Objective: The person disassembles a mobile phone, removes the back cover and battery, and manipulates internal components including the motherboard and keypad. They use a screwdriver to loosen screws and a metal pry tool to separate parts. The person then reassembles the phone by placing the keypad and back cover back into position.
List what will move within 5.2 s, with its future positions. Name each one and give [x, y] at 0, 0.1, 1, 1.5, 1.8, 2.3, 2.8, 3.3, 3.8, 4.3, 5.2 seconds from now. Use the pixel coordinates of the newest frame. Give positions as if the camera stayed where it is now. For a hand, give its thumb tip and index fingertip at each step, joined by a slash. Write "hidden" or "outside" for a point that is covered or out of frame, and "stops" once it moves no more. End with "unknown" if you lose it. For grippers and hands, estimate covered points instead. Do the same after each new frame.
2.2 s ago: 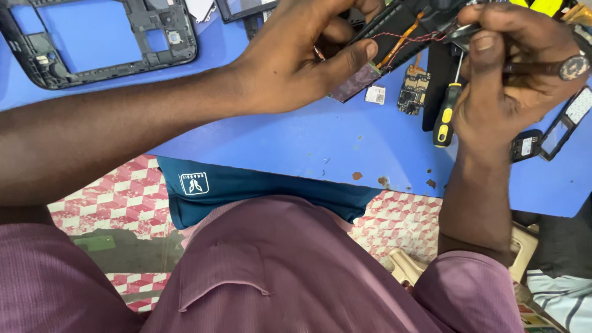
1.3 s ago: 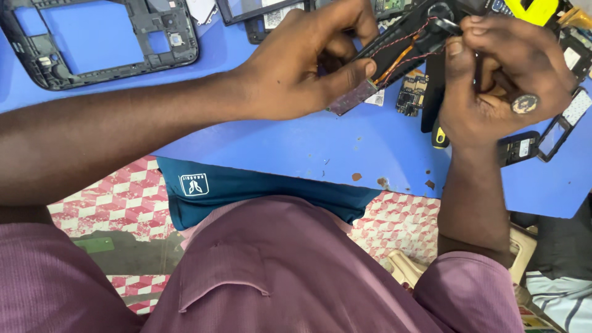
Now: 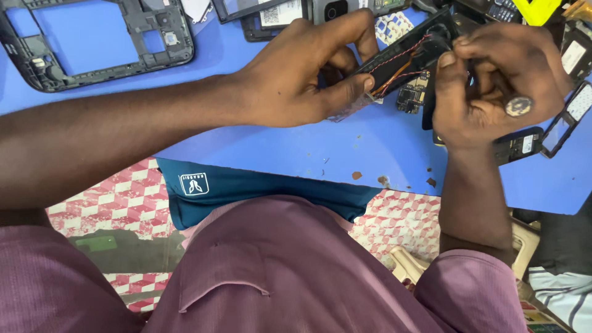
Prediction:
brown screwdriver with round metal cap: [512, 98] [493, 110] [480, 102] [501, 96] [486, 101] [476, 97] [490, 92] [528, 67] [526, 56] [515, 41] [452, 89]
left hand: [363, 81]/[358, 61] [367, 84]/[363, 63] [368, 86]/[364, 67] [371, 85]/[368, 63] [370, 86]/[367, 67] [375, 81]/[367, 59] [367, 80]/[360, 55] [374, 82]/[368, 66] [363, 83]/[368, 58] [369, 75]/[365, 52] [363, 75]/[364, 49]
right hand: [447, 57]/[469, 46] [447, 58]/[462, 44] [424, 66]/[446, 58] [422, 55]/[469, 41] [423, 58]/[455, 43] [427, 63]/[460, 41] [450, 60]/[461, 34] [453, 46]/[485, 23] [453, 41]/[468, 34] [459, 31]/[458, 34] [438, 57]/[450, 36]

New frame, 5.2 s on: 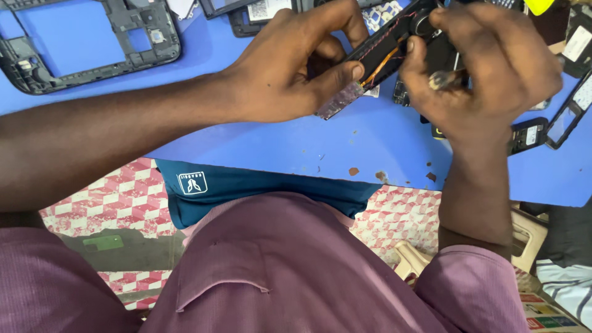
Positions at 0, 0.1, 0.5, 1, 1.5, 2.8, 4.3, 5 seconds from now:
black phone chassis with circuit board and wired speaker: [381, 57] [379, 55] [380, 57] [379, 56] [384, 58] [388, 60] [378, 28] [356, 10]
brown screwdriver with round metal cap: [448, 80] [438, 88] [432, 90] [431, 93] [504, 13] hidden hidden hidden
left hand: [355, 69]/[355, 42] [350, 69]/[348, 45] [357, 71]/[353, 45] [356, 71]/[353, 42] [359, 72]/[354, 48] [367, 74]/[378, 43] [356, 21]/outside outside
right hand: [432, 47]/[443, 25] [432, 43]/[441, 24] [426, 45]/[433, 26] [424, 35]/[427, 29] [425, 26]/[454, 11] [453, 17]/[460, 28] unknown

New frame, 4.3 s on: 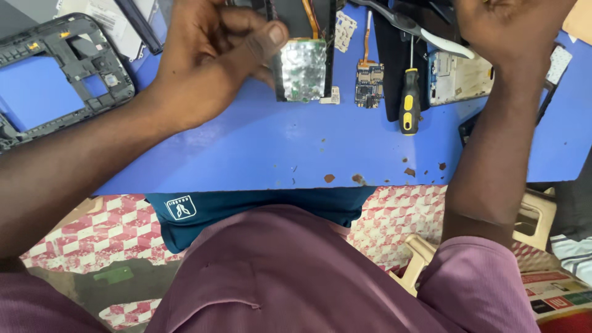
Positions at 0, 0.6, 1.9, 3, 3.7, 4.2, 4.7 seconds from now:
black phone chassis with circuit board and wired speaker: [302, 35] [282, 20] [218, 62] [304, 26] [274, 21] [251, 11] [269, 10]
left hand: [277, 32]/outside outside/[254, 8] [200, 12]/[215, 53] [273, 11]/[276, 32] [255, 1]/[257, 2] outside/[180, 11] outside

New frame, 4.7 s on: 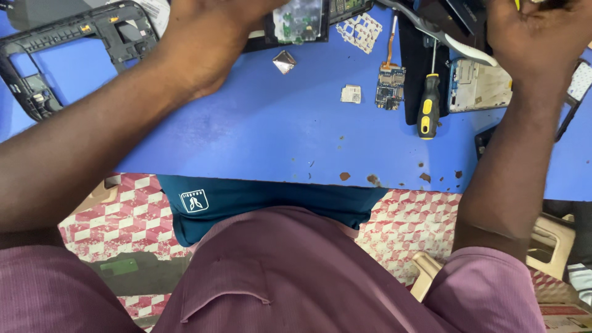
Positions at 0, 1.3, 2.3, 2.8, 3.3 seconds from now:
black phone chassis with circuit board and wired speaker: [299, 17] [332, 26] [329, 33] [282, 42] [280, 36]
left hand: outside [318, 43]/outside [309, 61]/outside [266, 35]/[324, 17] [265, 26]/[335, 15]
right hand: [502, 2]/[515, 15] [478, 11]/[491, 15] unknown

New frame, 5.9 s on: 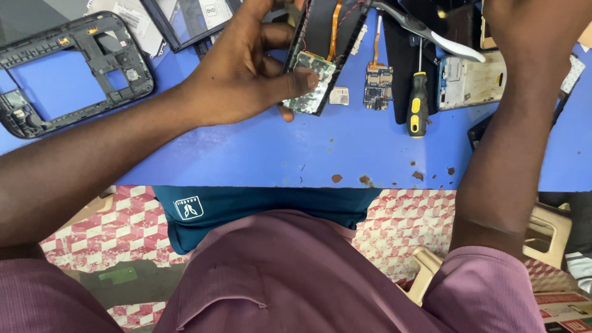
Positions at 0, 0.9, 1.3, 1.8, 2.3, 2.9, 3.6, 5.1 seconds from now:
black phone chassis with circuit board and wired speaker: [324, 46] [316, 50] [309, 40] [281, 27] [277, 37] hidden hidden [309, 41]
brown screwdriver with round metal cap: hidden [367, 128] [361, 139] [354, 134] [377, 115] [395, 122] [386, 125] [396, 95]
dark blue phone back cover: hidden [357, 35] [336, 37] [328, 36] [320, 36] [319, 43] [312, 37] [325, 39]
left hand: [310, 80]/outside [316, 85]/outside [323, 94]/[318, 8] [314, 79]/[315, 8] [309, 69]/[309, 9] [284, 61]/[301, 5] [291, 77]/[300, 24] [313, 92]/[304, 0]
right hand: outside/[515, 0] [343, 69]/[365, 66] [329, 80]/[354, 72] [319, 87]/[330, 71] [319, 87]/[342, 39] [324, 101]/[337, 44] [325, 95]/[333, 51] [336, 82]/[346, 44]

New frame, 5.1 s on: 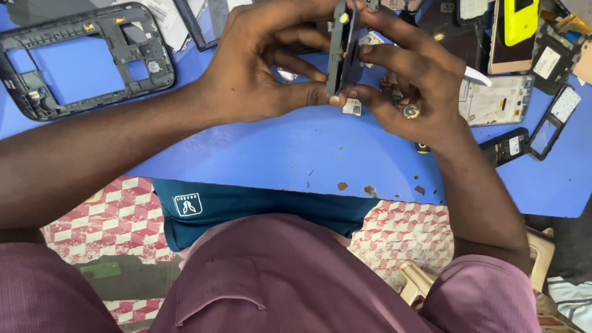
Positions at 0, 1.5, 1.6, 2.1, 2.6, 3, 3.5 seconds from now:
black phone chassis with circuit board and wired speaker: [337, 48] [357, 29] [356, 29] [316, 46] [325, 77] [372, 81] [344, 68]
brown screwdriver with round metal cap: [412, 106] [426, 68] [428, 68] [436, 57] [408, 62] [418, 51] [421, 52]
dark blue phone back cover: [350, 48] [350, 78] [350, 78] [367, 38] [373, 55] [407, 35] [397, 43]
left hand: [333, 98]/[337, 10] [328, 34]/[319, 26] [327, 32]/[319, 25] [303, 29]/[313, 20] [311, 38]/[327, 6] [350, 126]/[357, 39] [328, 83]/[347, 13]
right hand: [353, 90]/[368, 54] [370, 71]/[376, 20] [370, 73]/[378, 19] [375, 56]/[393, 15] [352, 74]/[364, 35] [372, 50]/[396, 19] [378, 41]/[397, 16]

